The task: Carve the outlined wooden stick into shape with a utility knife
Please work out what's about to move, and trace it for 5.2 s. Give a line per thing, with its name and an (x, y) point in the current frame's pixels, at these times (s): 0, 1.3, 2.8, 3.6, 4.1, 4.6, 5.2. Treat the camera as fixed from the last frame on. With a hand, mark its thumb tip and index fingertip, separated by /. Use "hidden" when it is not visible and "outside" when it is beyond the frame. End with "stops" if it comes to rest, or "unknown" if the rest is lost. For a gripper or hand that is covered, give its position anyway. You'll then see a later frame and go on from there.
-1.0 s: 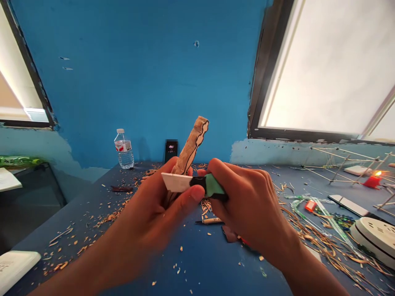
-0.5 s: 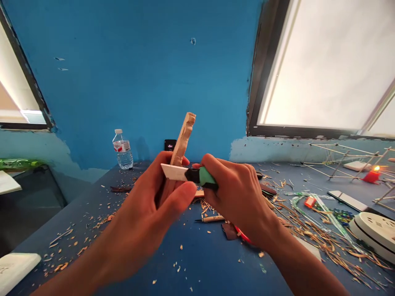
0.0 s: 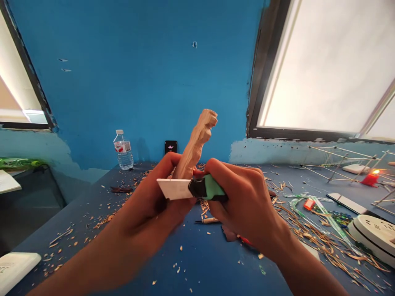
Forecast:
wooden stick with black outline: (183, 170) (180, 163) (183, 171) (182, 173) (183, 171) (182, 168) (174, 185)
green and black utility knife: (212, 188) (207, 174) (212, 181) (211, 168) (211, 176) (206, 176) (220, 169)
left hand: (195, 190)/(190, 179) (207, 180)/(189, 175) (203, 184)/(189, 184) (198, 170)/(192, 175) (200, 179)/(192, 179) (198, 176)/(188, 179) (216, 192)/(191, 180)
right hand: (217, 192)/(223, 196) (206, 179)/(208, 178) (211, 188)/(213, 185) (200, 165)/(206, 171) (201, 182)/(207, 182) (202, 177)/(202, 176) (200, 172)/(211, 176)

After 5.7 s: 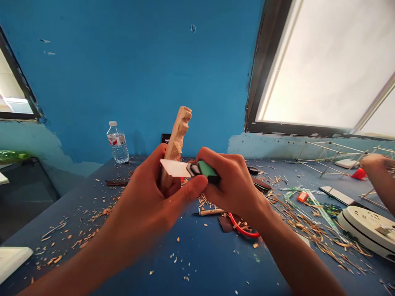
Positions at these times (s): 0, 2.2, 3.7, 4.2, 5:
wooden stick with black outline: (169, 160) (174, 163) (174, 182) (175, 217) (177, 249)
green and black utility knife: (207, 171) (209, 175) (234, 148) (283, 195) (205, 226)
left hand: (208, 179)/(181, 174) (191, 182)/(190, 165) (189, 157)/(194, 175) unknown
right hand: (201, 178)/(208, 177) (211, 179)/(219, 177) (213, 138)/(208, 140) (253, 194)/(244, 196) (203, 227)/(207, 234)

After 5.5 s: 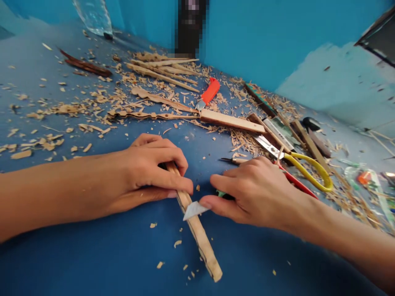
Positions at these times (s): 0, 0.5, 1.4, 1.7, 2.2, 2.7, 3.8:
green and black utility knife: (222, 196) (231, 203) (237, 207) (236, 205) (236, 208) (237, 207) (216, 202)
left hand: (172, 186)/(192, 196) (173, 185)/(192, 199) (176, 186)/(191, 203) (177, 186)/(193, 202) (175, 187)/(193, 204) (177, 188)/(191, 206) (175, 184)/(192, 200)
right hand: (200, 199)/(229, 196) (214, 214)/(222, 197) (230, 199)/(224, 207) (228, 197)/(222, 204) (222, 214)/(226, 208) (224, 201)/(221, 208) (203, 207)/(226, 202)

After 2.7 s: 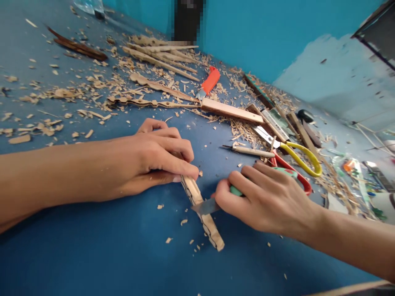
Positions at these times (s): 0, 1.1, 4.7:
green and black utility knife: (237, 191) (218, 186) (210, 191)
right hand: (225, 186)/(222, 192) (207, 189)/(227, 187) (198, 190)/(229, 193)

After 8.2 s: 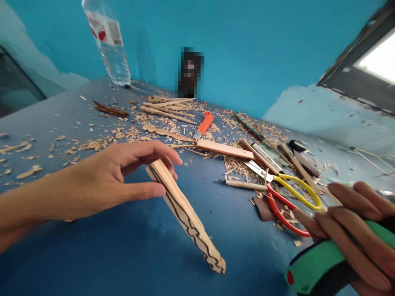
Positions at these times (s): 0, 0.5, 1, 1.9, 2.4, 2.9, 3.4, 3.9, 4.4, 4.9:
wooden stick with black outline: (187, 215) (179, 220) (185, 208) (201, 229) (203, 227) (206, 225) (210, 222) (198, 205) (192, 198) (194, 195)
green and black utility knife: hidden (333, 249) (274, 228) (285, 232) (271, 249) (237, 252) (250, 224) (229, 269) (224, 252) (214, 229)
left hand: (160, 183)/(177, 165) (160, 209)/(169, 179) (191, 203)/(195, 190) (215, 248)/(213, 202) unknown

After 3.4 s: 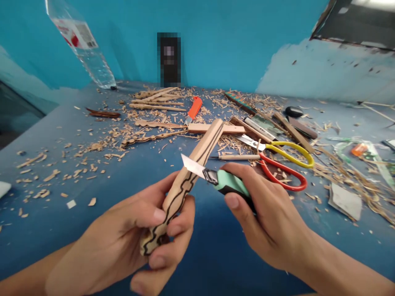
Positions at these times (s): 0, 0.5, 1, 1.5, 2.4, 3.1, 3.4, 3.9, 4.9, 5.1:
wooden stick with black outline: (185, 181) (184, 176) (182, 173) (181, 170) (190, 194) (181, 198) (177, 200) (176, 188) (175, 195) (178, 198)
green and black utility knife: (228, 183) (210, 215) (209, 206) (204, 194) (308, 139) (228, 196) (219, 208) (211, 200) (214, 204) (212, 209)
left hand: (171, 212)/(178, 214) (190, 218)/(183, 174) (186, 207)/(183, 176) (199, 184)/(185, 192) (177, 193)/(175, 174) unknown
right hand: (226, 195)/(219, 176) (213, 232)/(208, 194) (210, 219)/(208, 188) (203, 204)/(206, 180) (273, 152)/(270, 146) (223, 212)/(217, 190) (214, 225)/(211, 198) (200, 211)/(207, 186) (209, 222)/(206, 199) (205, 222)/(204, 201)

